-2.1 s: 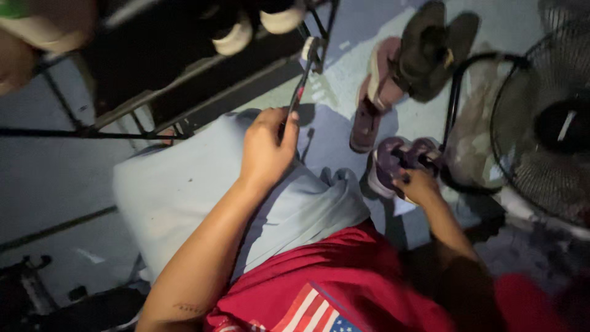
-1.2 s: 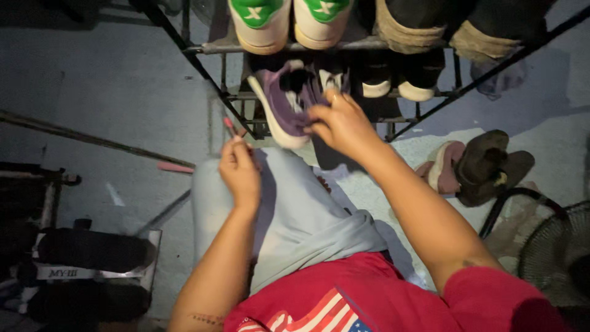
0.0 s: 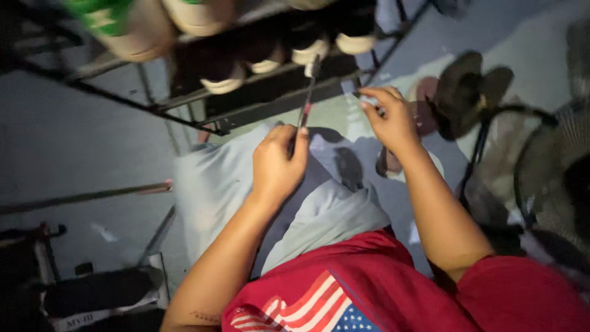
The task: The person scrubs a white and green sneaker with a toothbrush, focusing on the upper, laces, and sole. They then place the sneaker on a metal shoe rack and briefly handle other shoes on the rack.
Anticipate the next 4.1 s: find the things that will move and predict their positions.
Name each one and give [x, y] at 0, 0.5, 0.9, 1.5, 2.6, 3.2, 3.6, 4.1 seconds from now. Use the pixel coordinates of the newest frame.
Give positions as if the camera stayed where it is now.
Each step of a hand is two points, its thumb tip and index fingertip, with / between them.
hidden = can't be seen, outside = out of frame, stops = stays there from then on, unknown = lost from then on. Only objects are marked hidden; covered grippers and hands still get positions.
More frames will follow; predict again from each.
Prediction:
black and red toothbrush: [307, 103] [347, 116] [341, 113] [312, 101] [299, 103] [355, 122] [346, 107] [283, 96]
pink slip-on shoe: [425, 103] [421, 109] [420, 109] [379, 119] [308, 87] [236, 109] stops
pink slip-on shoe: [391, 161] [391, 161] [391, 161] [391, 161] [391, 161] [398, 150] [407, 144] [339, 86]
left hand: [303, 133]/[295, 142] [342, 139]/[330, 145] [337, 138]/[327, 143] [310, 129]/[297, 142] [301, 132]/[291, 146] [348, 147]/[337, 148] [343, 129]/[330, 133] [276, 119]/[265, 121]
right hand: [361, 108]/[361, 92] [413, 135]/[431, 124] [410, 135]/[418, 125] [388, 160]/[392, 150] [320, 94]/[322, 80] [377, 191]/[380, 180] [397, 169]/[399, 165] [341, 109]/[338, 103]

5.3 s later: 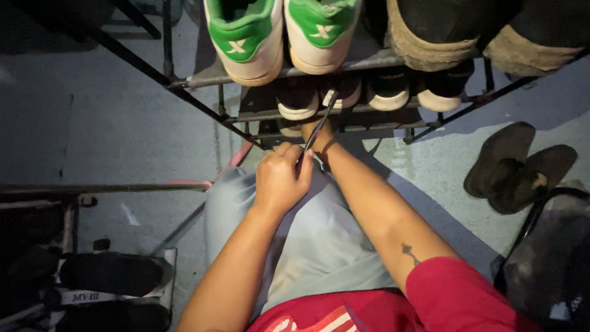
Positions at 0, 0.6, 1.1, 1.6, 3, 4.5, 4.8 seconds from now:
black and red toothbrush: [316, 131] [441, 155] [484, 150] [476, 139] [360, 127] [465, 144] [441, 154]
dark olive loafer: [498, 159] [498, 159] [487, 167] [462, 198] [354, 122] [359, 120] [359, 120]
dark olive loafer: [535, 179] [535, 179] [535, 179] [535, 179] [535, 179] [464, 208] [437, 166]
left hand: [310, 152]/[301, 158] [396, 173]/[383, 173] [421, 172]/[413, 167] [414, 164]/[403, 161] [340, 148]/[328, 151] [404, 168]/[393, 168] [381, 172]/[368, 172]
right hand: [301, 125]/[301, 121] [410, 158]/[413, 145] [447, 203]/[467, 191] [438, 228]/[450, 225] [363, 131]/[382, 126] [460, 249]/[469, 245] [446, 224]/[454, 218]

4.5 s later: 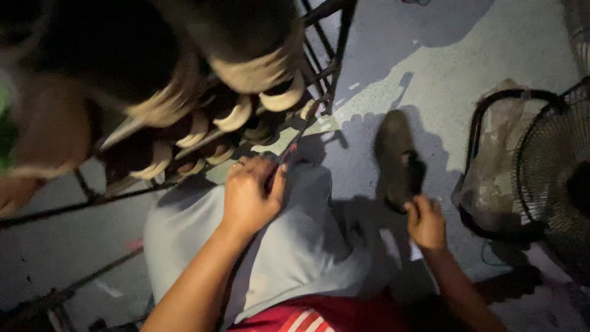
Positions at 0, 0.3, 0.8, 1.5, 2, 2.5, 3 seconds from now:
black and red toothbrush: [295, 143] [225, 191] [40, 279] [97, 128] [68, 133] stops
dark olive loafer: [398, 161] [332, 143] [285, 94] [221, 170] stops
left hand: [281, 169]/[273, 172] [238, 196]/[230, 197] [136, 249]/[146, 249] [126, 114]/[127, 93] [180, 302]/[195, 270] [213, 244]/[172, 204] [210, 251]/[156, 213]
right hand: [408, 201]/[416, 194] [365, 196]/[371, 187] [291, 99]/[283, 81] [224, 211]/[198, 177] [240, 182]/[259, 176] [224, 245]/[192, 200] [216, 251]/[189, 202]

